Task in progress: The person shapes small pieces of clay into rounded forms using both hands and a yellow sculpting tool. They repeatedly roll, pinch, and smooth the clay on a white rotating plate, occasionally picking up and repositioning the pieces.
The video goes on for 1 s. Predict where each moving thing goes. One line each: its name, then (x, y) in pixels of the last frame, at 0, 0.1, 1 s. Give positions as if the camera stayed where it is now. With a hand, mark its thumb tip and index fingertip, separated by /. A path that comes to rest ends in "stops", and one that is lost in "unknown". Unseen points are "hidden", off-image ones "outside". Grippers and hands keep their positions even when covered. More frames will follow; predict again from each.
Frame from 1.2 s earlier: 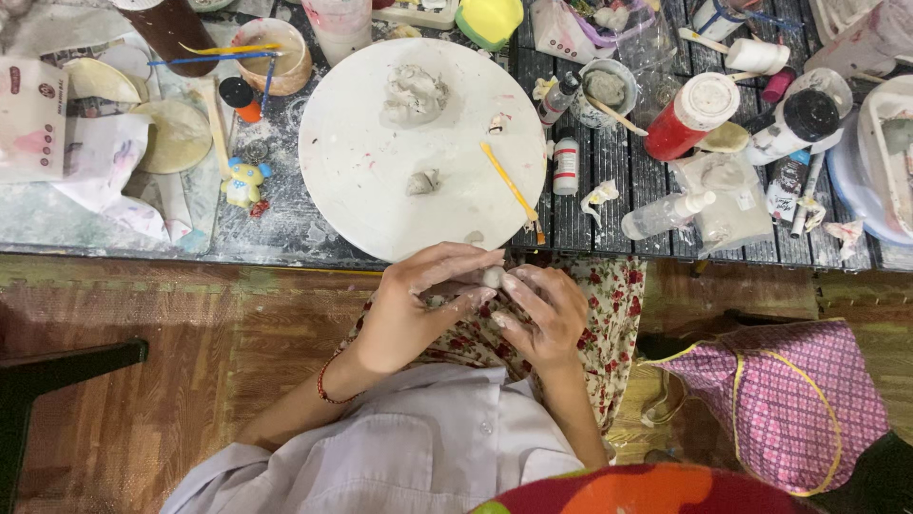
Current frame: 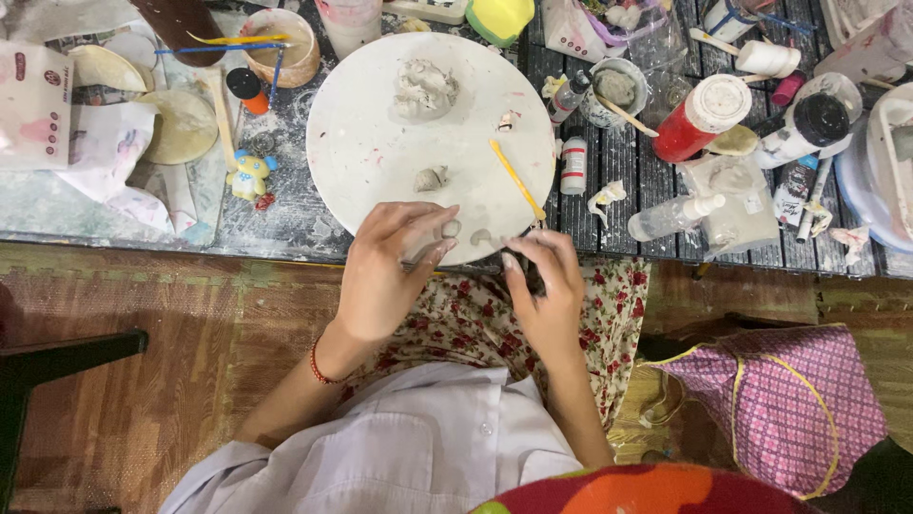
left hand: (446, 248)/(452, 209) (450, 242)/(457, 206) (469, 248)/(478, 221)
right hand: (510, 262)/(512, 242) (504, 254)/(503, 230) (516, 212)/(527, 188)

